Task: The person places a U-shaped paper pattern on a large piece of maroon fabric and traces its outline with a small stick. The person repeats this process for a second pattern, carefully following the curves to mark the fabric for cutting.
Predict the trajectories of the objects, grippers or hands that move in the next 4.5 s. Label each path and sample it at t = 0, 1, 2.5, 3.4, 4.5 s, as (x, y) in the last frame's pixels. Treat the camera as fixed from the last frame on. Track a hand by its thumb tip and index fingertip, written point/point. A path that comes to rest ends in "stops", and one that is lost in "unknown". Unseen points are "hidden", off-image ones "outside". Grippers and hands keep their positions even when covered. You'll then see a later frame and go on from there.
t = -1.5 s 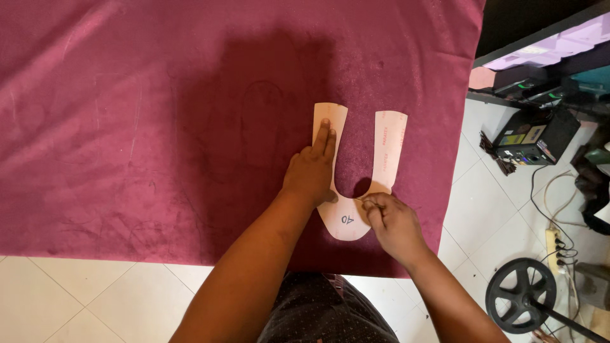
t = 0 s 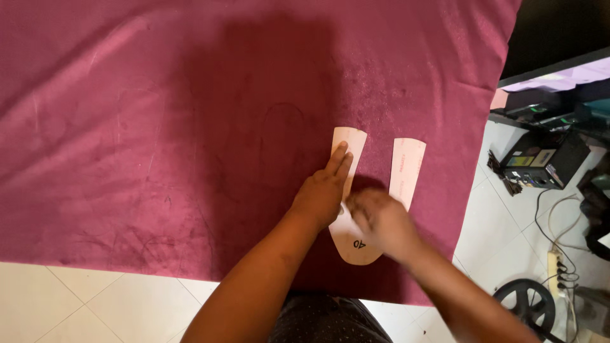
small thin marking stick: hidden (402, 184) hidden (403, 142) (426, 143)
left hand: (335, 206)/(349, 153) (347, 188)/(348, 165) (353, 193)/(371, 164) (355, 198)/(392, 159) (355, 199)/(394, 159)
right hand: (357, 204)/(353, 197) (415, 192)/(408, 184) (411, 166)/(405, 164) (413, 148)/(405, 143) (429, 149)/(427, 146)

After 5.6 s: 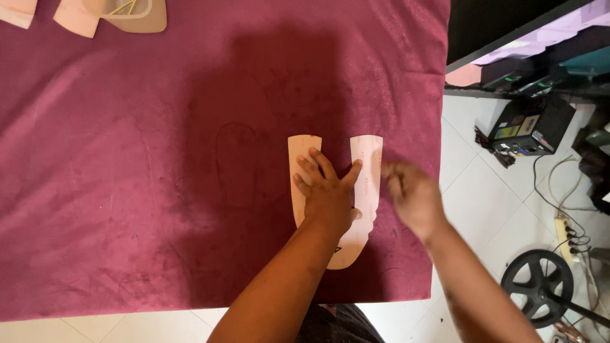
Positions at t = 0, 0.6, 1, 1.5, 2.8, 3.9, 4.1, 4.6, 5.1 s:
small thin marking stick: hidden (388, 145) (387, 153) (385, 190) (381, 217) (378, 230) (380, 217) (377, 232) (374, 236)
right hand: (392, 174)/(388, 169) (398, 160)/(392, 154) (399, 154)/(393, 155) (393, 197)/(389, 194) (390, 224)/(386, 217) (387, 232)/(383, 231) (389, 215)/(386, 215) (384, 238)/(382, 234) (380, 245)/(377, 240)

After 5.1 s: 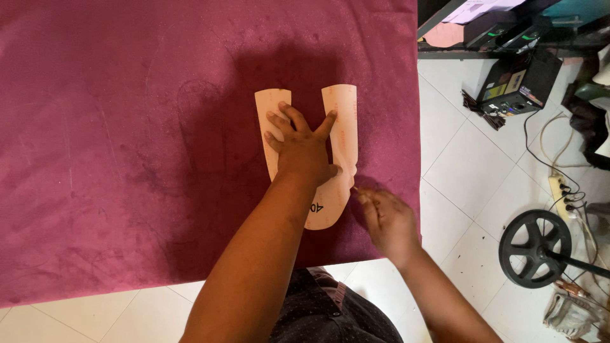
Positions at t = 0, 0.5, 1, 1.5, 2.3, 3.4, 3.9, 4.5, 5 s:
left hand: (337, 174)/(334, 111) (337, 174)/(334, 112) (337, 173)/(333, 111) (336, 181)/(333, 111) (335, 186)/(333, 111) (335, 185)/(316, 111) stops
right hand: (364, 199)/(360, 196) (368, 182)/(364, 181) (358, 203)/(356, 202) (362, 204)/(360, 201) (359, 211)/(357, 209) (352, 220)/(350, 217) (333, 241)/(330, 236) (321, 244)/(315, 235) (319, 239)/(313, 231)

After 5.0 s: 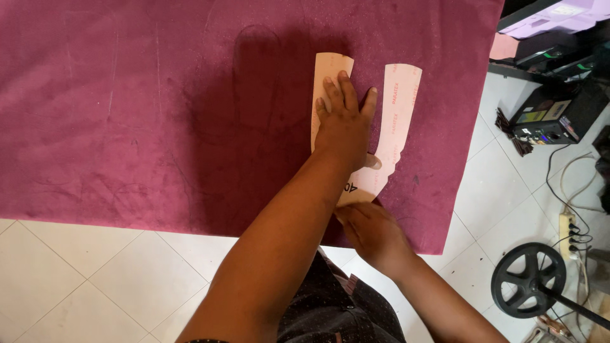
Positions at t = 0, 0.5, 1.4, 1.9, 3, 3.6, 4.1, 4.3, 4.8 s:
U-shaped paper pattern marked 40: (358, 177) (357, 178) (357, 167) (349, 162) (346, 159) (345, 174) (358, 170) (365, 169) (367, 167)
small thin marking stick: hidden hidden hidden hidden hidden hidden (398, 192) (365, 212) (391, 185)
left hand: (375, 168)/(372, 87) (375, 168)/(372, 86) (375, 215)/(373, 184) (371, 236)/(375, 212) (379, 226)/(374, 197) (374, 224)/(374, 194) (366, 201)/(364, 180) (348, 182)/(364, 174) (351, 186)/(372, 173)
right hand: (347, 220)/(342, 211) (358, 221)/(352, 214) (380, 192)/(375, 184) (339, 190)/(330, 185) (340, 186)/(332, 180) (330, 153)/(323, 148) (392, 197)/(388, 192) (375, 217)/(372, 210) (398, 183)/(397, 180)

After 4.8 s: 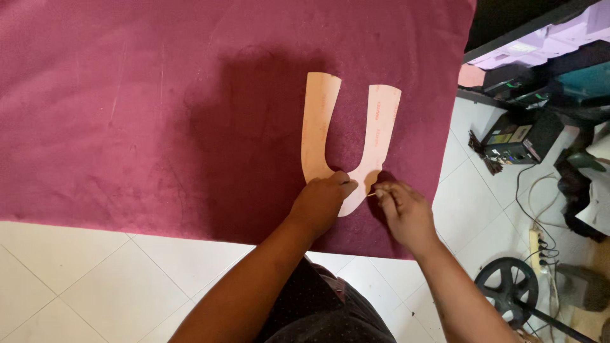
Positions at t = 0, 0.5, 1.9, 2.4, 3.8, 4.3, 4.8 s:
U-shaped paper pattern marked 40: (353, 177) (355, 181) (339, 184) (260, 189) (399, 59) (392, 56) (389, 59)
small thin marking stick: (374, 194) (408, 110) hidden (430, 273) (446, 152) (433, 144) (427, 147)
left hand: (338, 195)/(357, 183) (346, 189)/(369, 172) (324, 169)/(325, 162) (228, 210)/(227, 204) (329, 166)/(320, 119) (329, 159)/(332, 126) (318, 155)/(332, 127)
right hand: (380, 192)/(380, 189) (415, 121)/(413, 115) (361, 214)/(351, 210) (433, 246)/(419, 234) (420, 145)/(417, 138) (412, 141)/(416, 138) (408, 147)/(417, 141)

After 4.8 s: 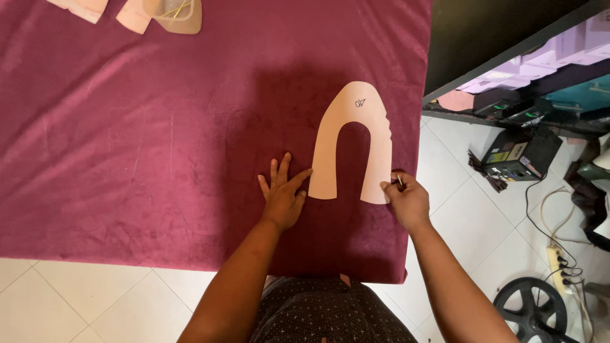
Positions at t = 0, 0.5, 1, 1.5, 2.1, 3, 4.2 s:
small thin marking stick: (399, 182) (399, 182) (397, 183) (394, 182) hidden hidden (399, 160)
left hand: (303, 195)/(313, 171) (305, 195)/(312, 173) (308, 197)/(312, 173) (309, 197)/(312, 174) (309, 199)/(310, 176) (315, 181)/(315, 155) (316, 183)/(314, 155)
right hand: (382, 183)/(391, 176) (382, 183)/(390, 176) (382, 184)/(392, 174) (383, 185)/(391, 168) (387, 173)/(399, 154) (380, 169)/(390, 147) (375, 182)/(390, 149)

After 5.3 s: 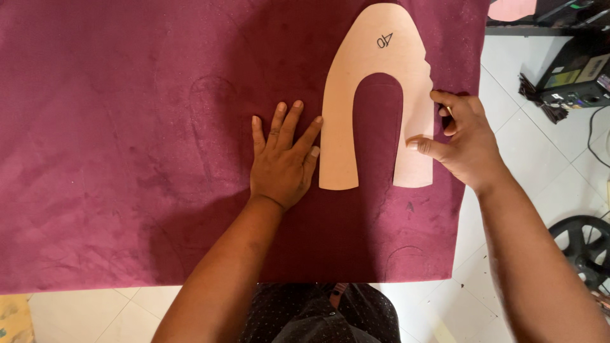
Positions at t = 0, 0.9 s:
left hand: (322, 151)/(320, 117) (332, 167)/(330, 129)

